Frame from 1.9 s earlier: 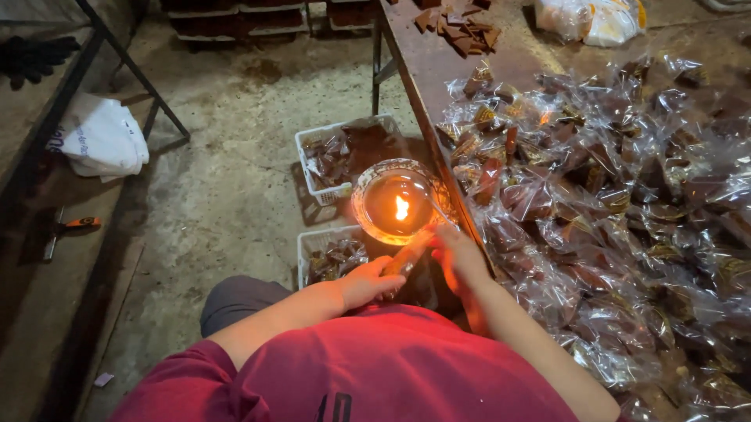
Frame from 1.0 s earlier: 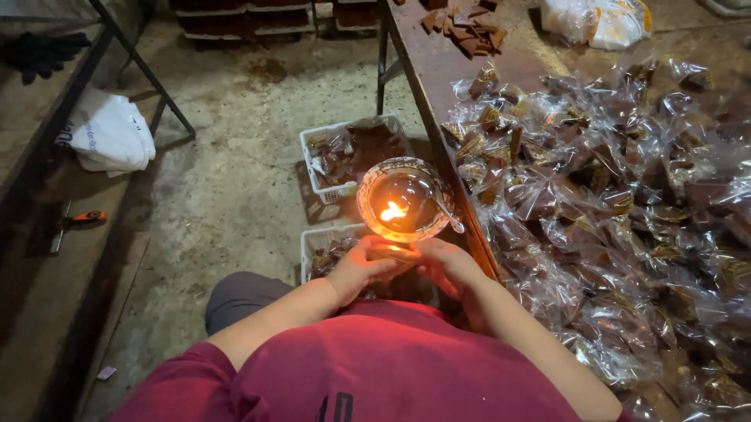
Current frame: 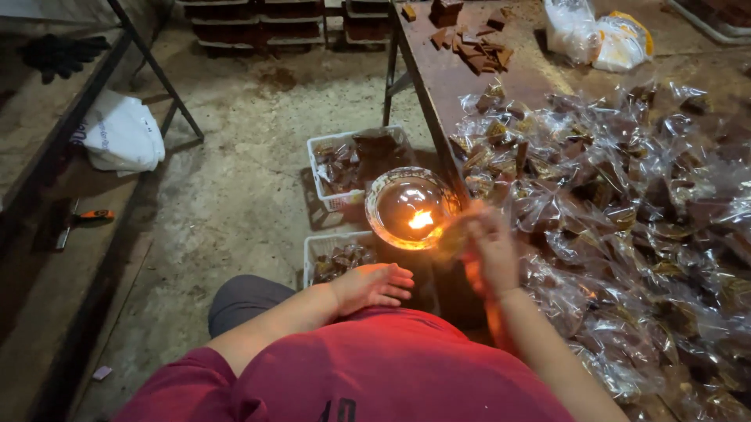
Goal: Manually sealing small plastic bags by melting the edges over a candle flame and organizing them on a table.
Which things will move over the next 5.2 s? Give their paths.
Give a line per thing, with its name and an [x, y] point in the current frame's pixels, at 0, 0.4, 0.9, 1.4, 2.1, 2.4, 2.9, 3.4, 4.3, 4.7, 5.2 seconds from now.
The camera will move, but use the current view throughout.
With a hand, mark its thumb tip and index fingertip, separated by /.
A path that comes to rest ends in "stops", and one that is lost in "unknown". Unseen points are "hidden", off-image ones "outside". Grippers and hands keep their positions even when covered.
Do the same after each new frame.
small clear bag of brown pieces: [455, 237] [398, 253] [389, 266] [404, 279] [410, 265] [402, 250] [413, 271] [398, 284] hidden hidden hidden
small clear bag of brown pieces: hidden hidden hidden hidden hidden hidden hidden hidden [400, 255] [399, 273] [404, 276]
left hand: [397, 265]/[410, 274] [393, 258]/[389, 237] [392, 260]/[393, 248] [396, 263]/[393, 265] [412, 293]/[402, 274] [410, 260]/[410, 265] [421, 285]/[419, 281] [399, 265]/[394, 260] [393, 264]/[389, 245] [398, 271]/[395, 262] [393, 261]/[390, 269]
right hand: [467, 222]/[470, 213] [444, 232]/[438, 243] [399, 270]/[404, 266] [416, 262]/[434, 223] [445, 228]/[441, 241] [460, 229]/[454, 236] [421, 240]/[418, 250] [450, 230]/[452, 230] [431, 254]/[416, 241] [414, 271]/[398, 249] [420, 253]/[418, 239]

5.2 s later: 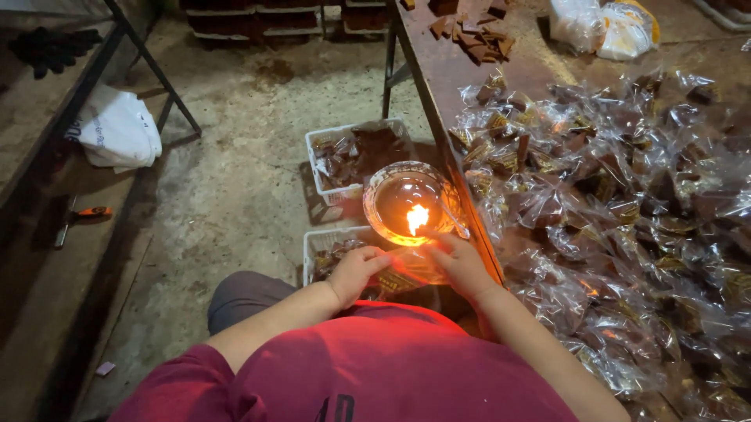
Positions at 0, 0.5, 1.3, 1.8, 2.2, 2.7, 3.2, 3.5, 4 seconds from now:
small clear bag of brown pieces: [405, 270] [411, 268] [412, 267] [389, 272] hidden hidden hidden hidden hidden
small clear bag of brown pieces: hidden hidden hidden hidden hidden [573, 174] [518, 212] [522, 209] [510, 228]
left hand: [394, 255]/[391, 263] [419, 295]/[411, 271] [417, 282]/[410, 286] [399, 252]/[392, 245] [384, 261]/[370, 253] [382, 265]/[373, 259] stops
right hand: [422, 247]/[420, 233] [447, 230]/[443, 241] [419, 240]/[418, 243] [440, 232]/[446, 230] [496, 212]/[505, 199] [558, 191]/[603, 170] [511, 221]/[533, 200] [513, 223]/[540, 215] [489, 234]/[515, 235]

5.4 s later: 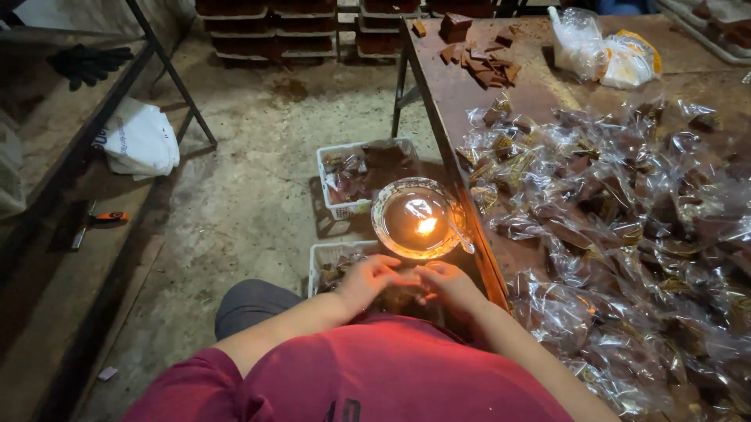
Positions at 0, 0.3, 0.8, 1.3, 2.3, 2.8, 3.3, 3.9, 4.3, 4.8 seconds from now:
small clear bag of brown pieces: [402, 291] [402, 271] [407, 254] [410, 276] hidden hidden hidden hidden hidden hidden
small clear bag of brown pieces: hidden hidden hidden hidden [508, 245] [394, 275] [401, 287] [404, 275] [412, 267] [410, 259]
left hand: [398, 276]/[398, 264] [408, 287]/[397, 274] [415, 255]/[411, 272] [419, 283]/[414, 290] [391, 279]/[381, 275] [402, 279]/[404, 257] [406, 277]/[404, 278] [412, 299]/[402, 279] [415, 282]/[412, 288] [413, 273]/[409, 285]
right hand: [411, 268]/[417, 284] [441, 248]/[435, 248] [466, 234]/[458, 230] [422, 249]/[419, 251] [515, 232]/[521, 231] [405, 287]/[400, 266] [399, 287]/[403, 268] [455, 241]/[453, 240] [467, 236]/[457, 229] [443, 245]/[437, 245]

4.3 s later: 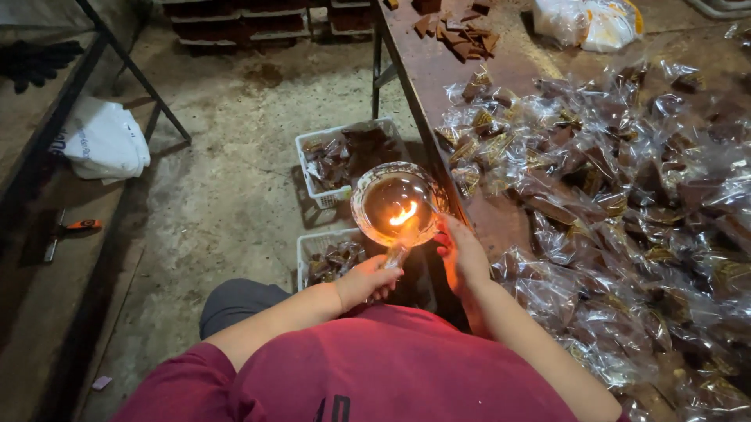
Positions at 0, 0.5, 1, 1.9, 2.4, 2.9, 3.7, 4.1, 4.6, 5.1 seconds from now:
small clear bag of brown pieces: [397, 254] [394, 246] [391, 280] hidden hidden hidden hidden hidden hidden hidden
small clear bag of brown pieces: hidden hidden hidden [525, 206] [490, 213] [379, 259] [385, 267] [389, 273] [389, 272] [384, 253]
left hand: [400, 270]/[398, 276] [398, 261]/[395, 273] [391, 268]/[389, 247] [371, 267]/[362, 263] [376, 263]/[372, 255] [383, 271]/[377, 248] [383, 270]/[373, 245] [385, 268]/[381, 254] [390, 268]/[383, 250] [398, 254]/[397, 260]
right hand: [450, 220]/[440, 213] [427, 230]/[422, 230] [387, 272]/[400, 290] [509, 221]/[521, 224] [511, 201]/[508, 204] [394, 265]/[416, 221] [401, 256]/[404, 228] [390, 270]/[418, 218] [399, 253]/[403, 257] [438, 224]/[439, 231]

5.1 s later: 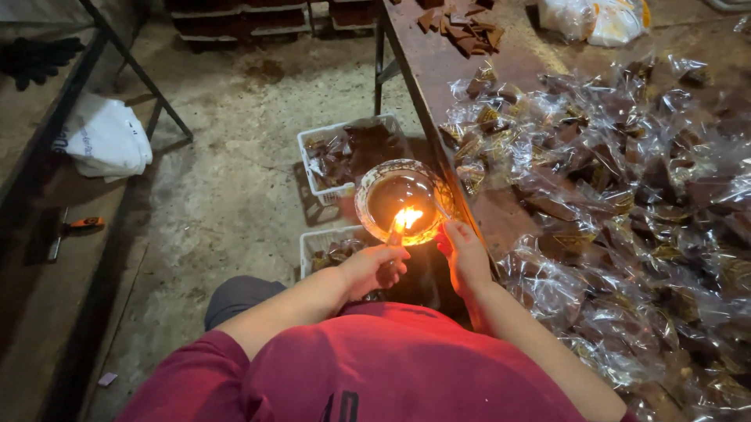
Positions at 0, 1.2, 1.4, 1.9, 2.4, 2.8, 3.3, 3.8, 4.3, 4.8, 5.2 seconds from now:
small clear bag of brown pieces: hidden hidden [518, 251] [472, 221] [397, 255] [392, 261] [401, 275] [391, 263] [389, 260] [398, 261] [393, 246]
left hand: [405, 251]/[403, 257] [362, 256]/[334, 252] [369, 259]/[357, 248] [370, 253]/[382, 248] [375, 254]/[375, 236] [360, 239]/[394, 245] [385, 261]/[381, 262] [374, 249]/[373, 249] [370, 248]/[366, 247] [405, 287]/[397, 271] [403, 255]/[407, 261]
right hand: [445, 222]/[446, 228] [506, 250]/[507, 235] [520, 268]/[531, 241] [467, 230]/[463, 203] [408, 260]/[413, 259] [408, 253]/[410, 255] [425, 245]/[421, 231] [417, 244]/[420, 247] [409, 253]/[414, 254] [451, 227]/[444, 229] [446, 225]/[445, 226]

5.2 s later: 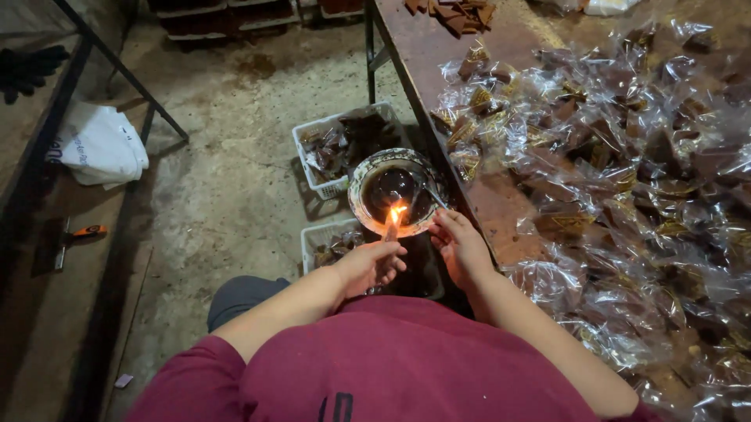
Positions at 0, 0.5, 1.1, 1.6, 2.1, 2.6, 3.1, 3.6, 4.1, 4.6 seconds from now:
small clear bag of brown pieces: hidden hidden [534, 187] [516, 194] [385, 251] [386, 261] [384, 263] [393, 264] [386, 241] [398, 256]
left hand: [399, 245]/[404, 251] [385, 251]/[376, 230] [364, 260]/[345, 248] [369, 254]/[365, 242] [366, 245]/[363, 229] [383, 256]/[379, 244] [379, 249]/[377, 248] [386, 255]/[378, 233] [394, 243]/[402, 251] [406, 256]/[412, 266]
right hand: [440, 212]/[440, 213] [399, 251]/[404, 250] [502, 214]/[535, 182] [523, 192]/[528, 191] [413, 233]/[411, 235] [398, 257]/[395, 250] [402, 248]/[428, 196] [402, 240]/[406, 250] [438, 215]/[433, 215] [407, 229]/[404, 230]

